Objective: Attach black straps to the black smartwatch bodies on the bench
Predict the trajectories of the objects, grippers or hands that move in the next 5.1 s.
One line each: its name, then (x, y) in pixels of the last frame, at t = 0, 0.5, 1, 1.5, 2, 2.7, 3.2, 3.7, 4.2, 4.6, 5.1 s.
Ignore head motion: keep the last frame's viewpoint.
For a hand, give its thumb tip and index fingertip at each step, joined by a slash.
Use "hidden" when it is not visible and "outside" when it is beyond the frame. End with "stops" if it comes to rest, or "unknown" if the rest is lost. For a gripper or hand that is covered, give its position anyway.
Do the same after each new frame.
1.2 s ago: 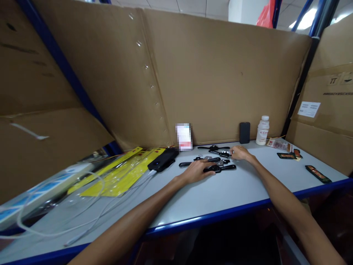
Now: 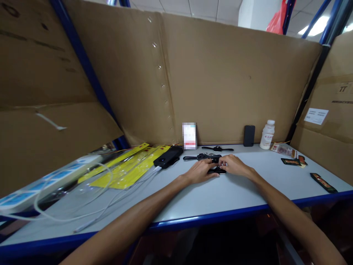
right hand: (222, 167)/(219, 167) (226, 166)/(218, 168) (226, 166)/(218, 168) (226, 165)/(217, 168) (225, 166)/(218, 169) (228, 163)/(223, 169) (229, 163)/(223, 167) (228, 164)/(221, 166) stops

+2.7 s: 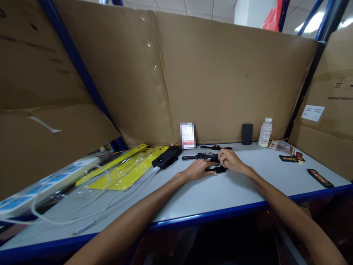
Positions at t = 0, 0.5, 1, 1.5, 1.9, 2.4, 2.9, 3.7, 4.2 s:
right hand: (226, 162)/(222, 168) (228, 162)/(222, 166) (226, 162)/(220, 165) (226, 162)/(220, 166) (226, 163)/(221, 167) (225, 163)/(217, 166) (220, 165)/(219, 168) (218, 163)/(221, 168) (217, 163)/(221, 168)

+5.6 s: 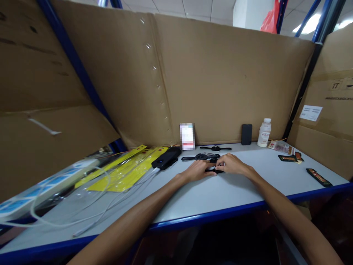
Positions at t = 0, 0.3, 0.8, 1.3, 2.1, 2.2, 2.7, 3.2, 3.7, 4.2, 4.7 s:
left hand: (216, 174)/(217, 168) (216, 174)/(216, 168) (216, 174)/(212, 169) (216, 175)/(209, 171) stops
right hand: (217, 168)/(217, 168) (221, 167)/(217, 167) (219, 167)/(217, 167) (218, 167)/(217, 165) (221, 164)/(217, 165) (218, 165)/(218, 163) (219, 166)/(218, 165) (220, 166)/(217, 168) (218, 167)/(215, 165) (220, 159)/(219, 160) (226, 155)/(223, 156)

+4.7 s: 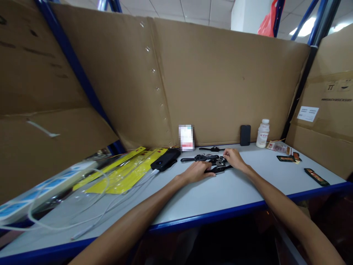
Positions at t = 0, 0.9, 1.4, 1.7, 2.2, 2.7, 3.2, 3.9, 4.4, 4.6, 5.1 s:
small grey square watch cover: (220, 162) (225, 164) (229, 165) stops
left hand: (214, 174)/(208, 173) (208, 166)/(209, 164) (203, 165)/(209, 157) (212, 166)/(217, 161) (207, 167)/(215, 161) (212, 170)/(220, 164) (213, 174)/(219, 168) stops
right hand: (225, 156)/(223, 157) (221, 166)/(218, 161) (237, 147)/(235, 148) (240, 148)/(237, 149) (233, 157)/(231, 155) (242, 151)/(238, 146) (240, 152)/(237, 151) (237, 154)/(236, 155) (234, 156)/(233, 153) (234, 161)/(233, 158) (232, 162)/(233, 160)

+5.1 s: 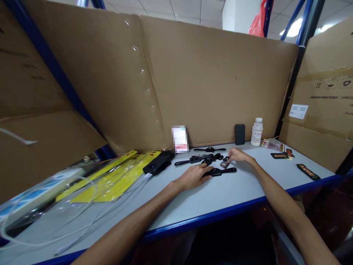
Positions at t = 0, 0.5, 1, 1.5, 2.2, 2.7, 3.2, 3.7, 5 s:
small grey square watch cover: (224, 164) (224, 164) (223, 165) (214, 166) (213, 169) (214, 169) (215, 171) (215, 172) hidden
left hand: (210, 176)/(214, 169) (210, 176)/(214, 169) (210, 176)/(214, 170) (201, 176)/(209, 174) (203, 175)/(209, 175) stops
right hand: (228, 162)/(228, 160) (228, 155)/(226, 157) (223, 170)/(222, 162) (218, 163)/(218, 165) (218, 170)/(218, 170) (218, 169)/(218, 170) (233, 153)/(231, 153) (222, 159)/(221, 160) (218, 162)/(220, 162)

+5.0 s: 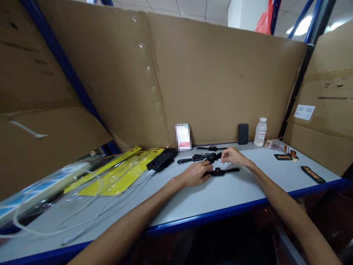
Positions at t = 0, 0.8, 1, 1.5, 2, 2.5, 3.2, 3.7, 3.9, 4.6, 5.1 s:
right hand: (221, 161)/(222, 162) (215, 168)/(216, 168) (214, 169)/(216, 169) (216, 168)/(217, 167) (217, 164)/(216, 166) (216, 168)/(219, 169) (217, 166)/(219, 170) (218, 165)/(220, 170) (218, 164)/(219, 169) (216, 161)/(220, 167) (215, 165)/(219, 170)

